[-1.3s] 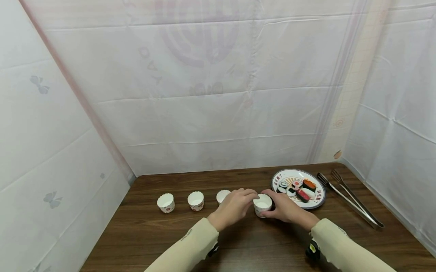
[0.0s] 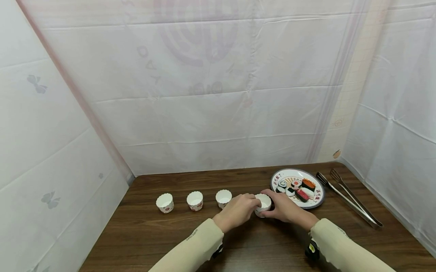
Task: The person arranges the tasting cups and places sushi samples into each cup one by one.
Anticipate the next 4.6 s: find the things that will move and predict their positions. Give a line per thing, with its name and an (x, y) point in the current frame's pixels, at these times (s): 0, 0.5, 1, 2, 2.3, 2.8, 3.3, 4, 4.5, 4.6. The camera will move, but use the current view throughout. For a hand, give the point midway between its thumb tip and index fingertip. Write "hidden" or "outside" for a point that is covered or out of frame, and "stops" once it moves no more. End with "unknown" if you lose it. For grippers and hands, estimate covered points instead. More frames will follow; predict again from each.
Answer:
white paper tasting cup: (263, 202) (263, 202) (263, 201) (252, 193) (239, 194) (216, 196) (194, 203) (168, 216) (158, 228) (157, 230)
left hand: (252, 209) (252, 209) (252, 209) (243, 200) (230, 202) (206, 204) (184, 212) (158, 226) (148, 238) (147, 239)

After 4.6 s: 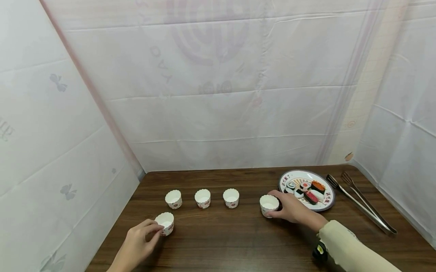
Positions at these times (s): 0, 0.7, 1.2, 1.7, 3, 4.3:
left hand: (155, 233) (153, 238) (154, 238) (156, 231) (192, 204) (239, 201)

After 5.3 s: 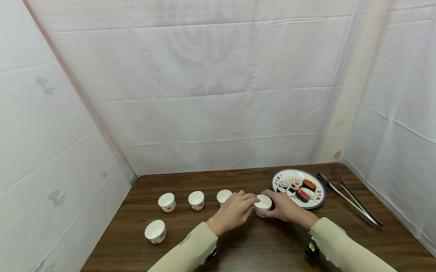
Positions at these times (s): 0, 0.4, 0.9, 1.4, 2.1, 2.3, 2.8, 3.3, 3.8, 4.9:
white paper tasting cup: (263, 203) (263, 203) (263, 203) (264, 203) (264, 203) (264, 203) (264, 202) (264, 200) (262, 197) (248, 193)
left hand: (252, 204) (253, 206) (254, 208) (253, 209) (253, 209) (253, 209) (252, 208) (253, 206) (252, 204) (241, 202)

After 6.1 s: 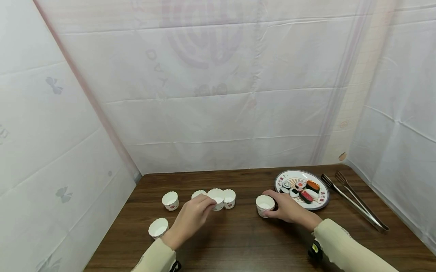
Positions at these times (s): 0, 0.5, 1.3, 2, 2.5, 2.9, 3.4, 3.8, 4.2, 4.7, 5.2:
white paper tasting cup: (216, 199) (207, 206) (195, 220) (191, 228) stops
left hand: (210, 206) (200, 212) (188, 229) (183, 238) (182, 239) (182, 239) (183, 235) (187, 224) (199, 214) (218, 203) (235, 202)

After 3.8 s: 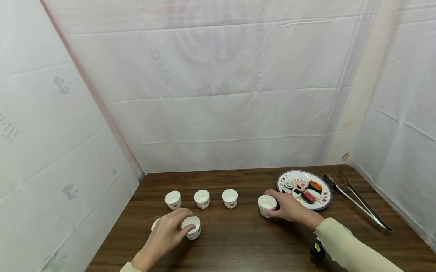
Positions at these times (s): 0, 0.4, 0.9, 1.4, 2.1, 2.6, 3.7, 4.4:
left hand: (189, 223) (201, 213) (220, 203) (237, 202) (253, 203) (258, 205) (259, 209) (259, 209)

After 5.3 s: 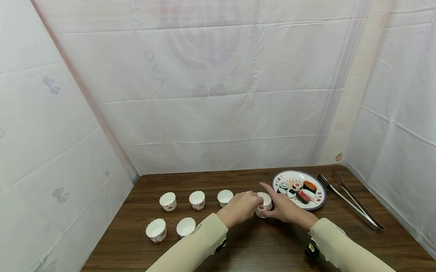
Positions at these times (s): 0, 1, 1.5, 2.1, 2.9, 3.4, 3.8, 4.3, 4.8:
white paper tasting cup: (264, 202) (240, 189) (225, 197) (219, 211) (222, 227) stops
white paper tasting cup: (264, 212) (264, 212) (264, 212) (264, 212) (264, 212) (262, 208) (258, 208) (247, 209) (244, 209)
left hand: (253, 207) (232, 195) (217, 205) (210, 219) (212, 235) (213, 235) (213, 235) (213, 231) (208, 228)
right hand: (255, 198) (254, 200) (254, 201) (255, 202) (254, 203) (255, 202) (250, 204) (241, 205) (238, 206)

